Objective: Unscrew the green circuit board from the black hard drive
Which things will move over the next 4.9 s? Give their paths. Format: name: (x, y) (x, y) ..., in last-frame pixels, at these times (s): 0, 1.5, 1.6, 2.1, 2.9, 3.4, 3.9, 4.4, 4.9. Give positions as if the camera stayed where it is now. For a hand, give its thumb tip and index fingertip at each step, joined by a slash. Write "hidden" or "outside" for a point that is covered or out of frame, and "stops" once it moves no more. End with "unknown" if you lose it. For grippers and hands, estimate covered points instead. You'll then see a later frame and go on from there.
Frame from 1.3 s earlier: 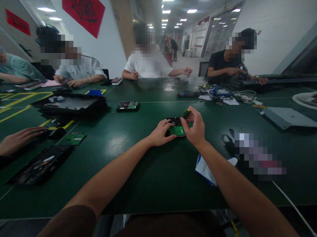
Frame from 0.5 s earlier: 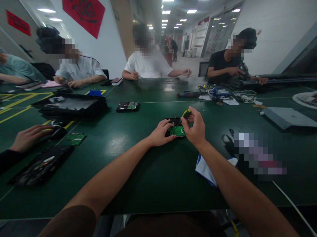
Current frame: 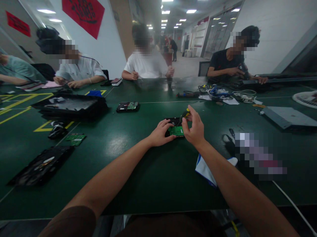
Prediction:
right hand: (184, 120)/(188, 105) (182, 119)/(189, 106) (182, 119)/(189, 105) (182, 119)/(189, 106) (183, 119)/(188, 106) (183, 119)/(188, 106) (183, 119)/(190, 104) (187, 115)/(188, 108) (185, 112)/(183, 110)

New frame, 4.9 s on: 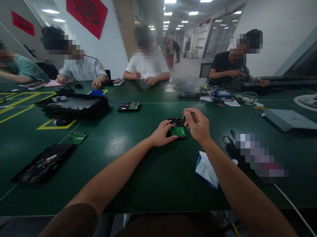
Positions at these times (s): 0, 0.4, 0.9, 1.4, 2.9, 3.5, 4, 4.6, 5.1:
right hand: (186, 113)/(185, 111) (189, 114)/(186, 114) (191, 114)/(185, 115) (191, 114)/(186, 116) (193, 115)/(185, 117) stops

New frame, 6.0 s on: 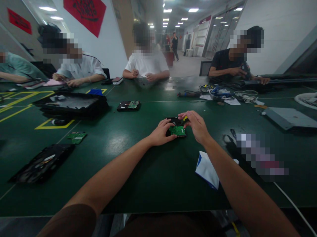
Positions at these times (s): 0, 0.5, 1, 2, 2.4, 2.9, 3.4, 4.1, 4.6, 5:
yellow and black screwdriver: (185, 120) (186, 118) (184, 120) (184, 115) stops
right hand: (187, 111)/(182, 116) (193, 109)/(181, 112) (189, 110)/(182, 115) (183, 108)/(185, 107) (182, 114)/(184, 105) (184, 117)/(187, 105) (182, 118)/(185, 106) stops

